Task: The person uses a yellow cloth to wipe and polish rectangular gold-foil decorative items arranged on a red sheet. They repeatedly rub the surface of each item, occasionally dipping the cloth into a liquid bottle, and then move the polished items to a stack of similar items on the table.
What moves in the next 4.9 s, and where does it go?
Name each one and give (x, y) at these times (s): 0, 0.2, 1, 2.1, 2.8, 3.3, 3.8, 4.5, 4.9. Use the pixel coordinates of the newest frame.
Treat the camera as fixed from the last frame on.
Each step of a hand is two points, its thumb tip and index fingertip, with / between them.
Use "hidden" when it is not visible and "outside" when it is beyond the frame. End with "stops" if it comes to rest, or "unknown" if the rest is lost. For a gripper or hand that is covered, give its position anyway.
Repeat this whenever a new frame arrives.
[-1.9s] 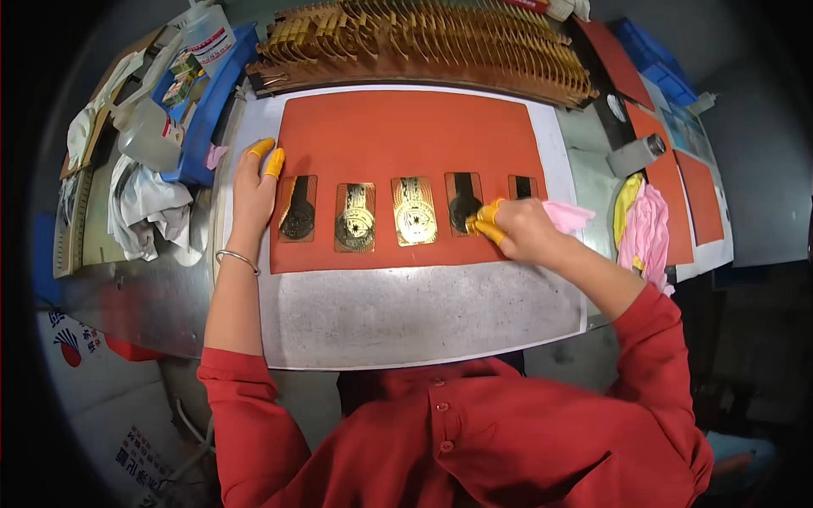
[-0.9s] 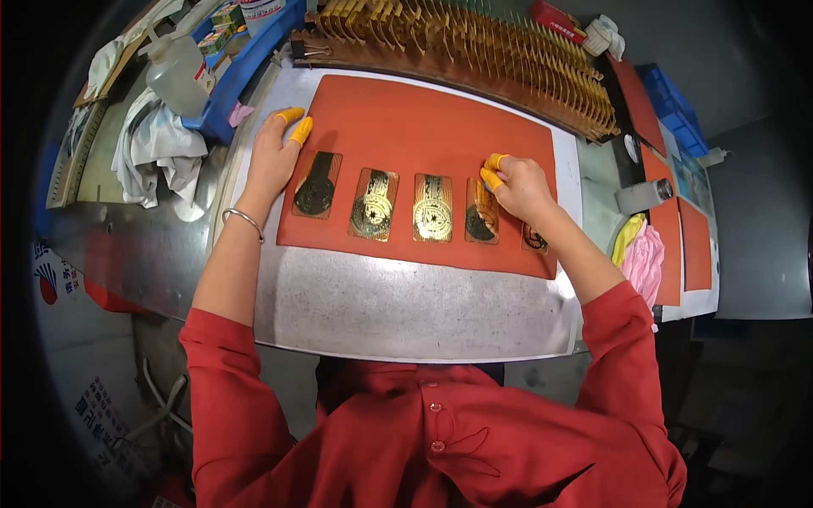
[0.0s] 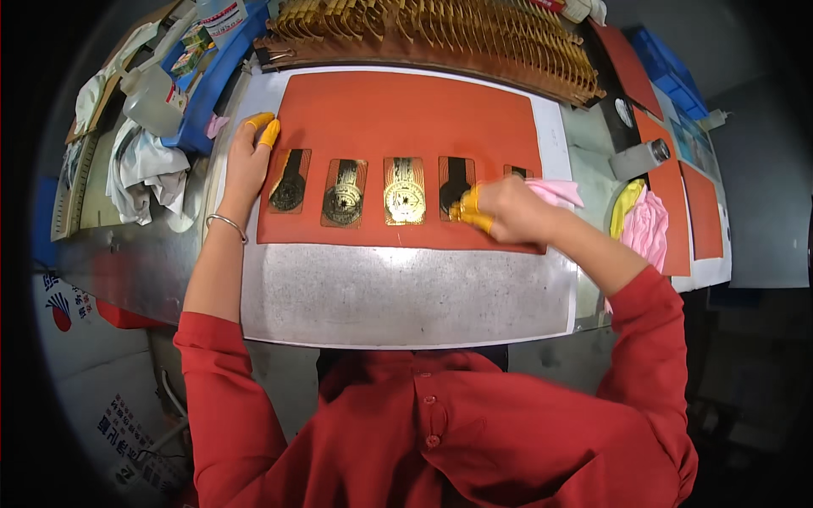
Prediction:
pink polishing cloth: (550, 193) (559, 180) (529, 186) (542, 213) (215, 58) (199, 65) (197, 62) (606, 214) (586, 253)
translucent squeeze bottle with short spout: (154, 100) (154, 100) (154, 100) (154, 100) (164, 90) (168, 89) (163, 91) stops
left hand: (271, 127)/(272, 115) (272, 125)/(274, 115) (267, 128)/(270, 119) (276, 127)/(271, 113) (188, 87)/(148, 90) (190, 87)/(160, 90) (186, 90)/(160, 93) (224, 139)/(220, 117) (251, 123)/(248, 105)
right hand: (475, 216)/(476, 209) (474, 190)/(475, 184) (458, 221)/(458, 217) (460, 241)/(463, 234) outside/(190, 10) (186, 8)/(170, 16) (181, 12)/(171, 17) (571, 126)/(562, 137) (509, 215)/(514, 214)

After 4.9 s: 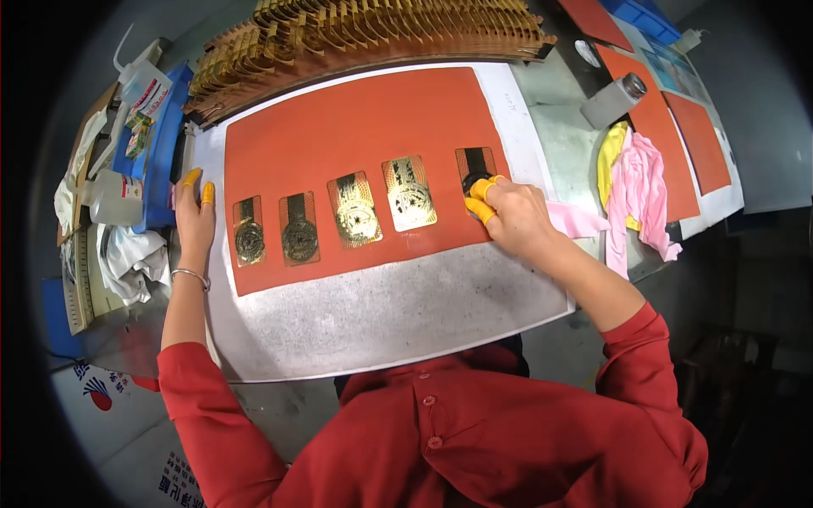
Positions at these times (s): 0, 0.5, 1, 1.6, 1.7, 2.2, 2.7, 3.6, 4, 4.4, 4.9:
pink polishing cloth: (569, 220) (551, 195) (555, 199) (559, 186) (561, 190) (560, 211) (559, 185) (549, 139) (554, 136) (560, 166) (562, 164)
right hand: (474, 200)/(481, 197) (464, 182)/(471, 179) (470, 201)/(475, 197) (479, 194)/(476, 191) (474, 180)/(473, 177) (473, 194)/(477, 192) (489, 203)/(488, 200) (484, 155)/(482, 154) (479, 153)/(482, 150) (497, 189)/(496, 186) (495, 186)/(493, 185)

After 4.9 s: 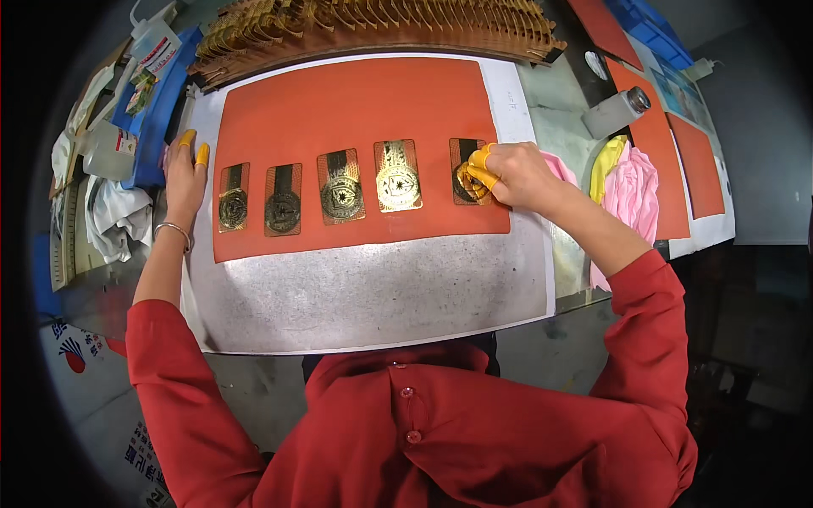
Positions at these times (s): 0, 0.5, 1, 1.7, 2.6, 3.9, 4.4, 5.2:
pink polishing cloth: (555, 168) (561, 182) (562, 185) (542, 178) (548, 133) (544, 188) (492, 144) hidden
right hand: (485, 182)/(483, 181) (486, 197)/(488, 195) (489, 197)/(492, 195) (480, 201)/(476, 196) (464, 134)/(469, 132) (465, 216)/(469, 212) (404, 164)/(407, 160) (385, 118)/(390, 113)

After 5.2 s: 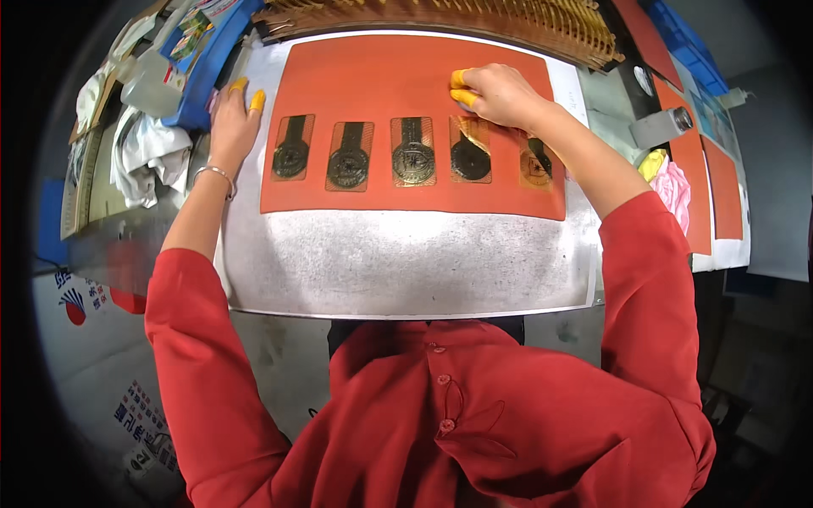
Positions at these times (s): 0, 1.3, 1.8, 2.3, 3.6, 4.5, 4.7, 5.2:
pink polishing cloth: hidden (525, 117) (526, 151) (455, 134) (401, 116) (400, 134) (482, 173) (627, 197)
left hand: (258, 95)/(244, 81) (263, 96)/(247, 80) (262, 94)/(248, 80) (269, 93)/(255, 79) (271, 92)/(260, 77) (258, 97)/(250, 76) (294, 166)/(280, 96) (297, 194)/(293, 121)
right hand: (458, 96)/(461, 93) (429, 127)/(429, 120) (444, 180)/(445, 177) (356, 146)/(355, 142) (318, 133)/(313, 127) (329, 191)/(329, 186) (418, 228)/(422, 222) (620, 176)/(618, 181)

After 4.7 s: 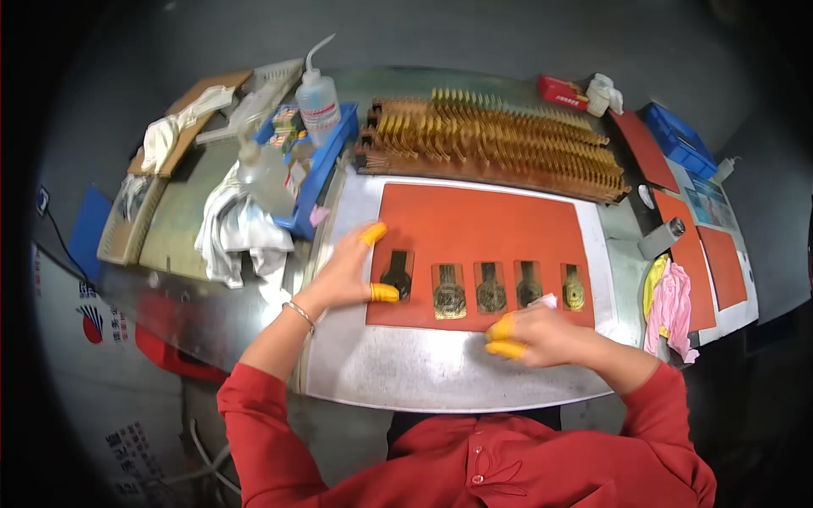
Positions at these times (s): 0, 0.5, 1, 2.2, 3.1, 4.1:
pink polishing cloth: (545, 304) (640, 303) (613, 294) (616, 299) (616, 295) (624, 315)
rectangular gold-foil plate: (398, 276) (387, 277) (396, 287) (469, 135) hidden hidden
rectangular gold-foil plate: (448, 291) (448, 291) (448, 291) (448, 291) (448, 295) (401, 94)
left hand: (394, 288)/(384, 227) (390, 310)/(390, 249) (393, 312)/(391, 254) (455, 157)/(470, 115) (446, 331)/(447, 263) (389, 107)/(396, 83)
right hand: (501, 343)/(503, 338) (634, 289)/(633, 292) (611, 280)/(609, 282) (615, 278)/(613, 279) (615, 276)/(613, 277) (622, 288)/(621, 288)

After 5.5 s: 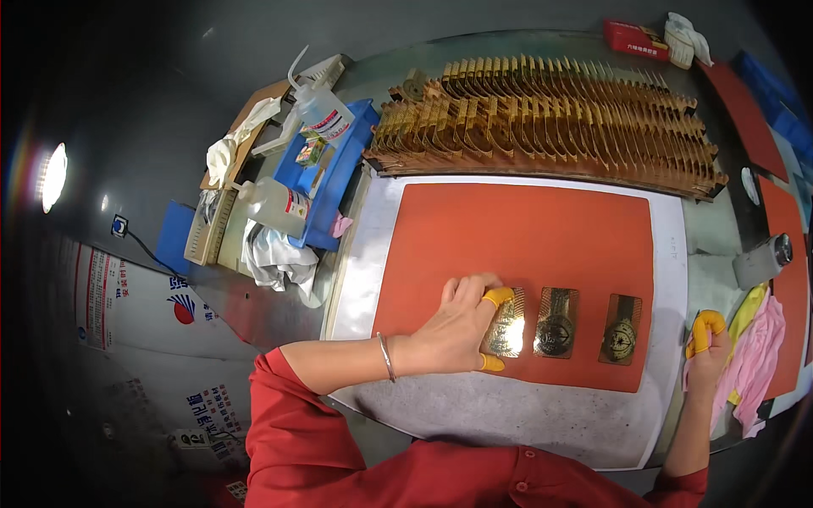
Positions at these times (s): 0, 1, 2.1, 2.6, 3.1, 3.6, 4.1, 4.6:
pink polishing cloth: (689, 362) (689, 357) (618, 326) (592, 378) (689, 360) stops
rectangular gold-foil plate: (504, 323) (505, 322) (497, 314) (497, 314) (500, 314) (450, 177) (431, 83) hidden
left hand: (497, 362)/(511, 284) (499, 350)/(505, 287) (441, 285)/(451, 264) (458, 295)/(453, 259) (503, 346)/(502, 278) (453, 207)/(443, 133) (419, 96)/(428, 69) (488, 223)/(489, 166)
right hand: (698, 323)/(698, 318) (699, 311)/(697, 305) (527, 345)/(534, 341) (513, 403)/(521, 400) (692, 311)/(692, 309) (698, 308)/(697, 307) (700, 315)/(699, 314) (703, 303)/(700, 300)

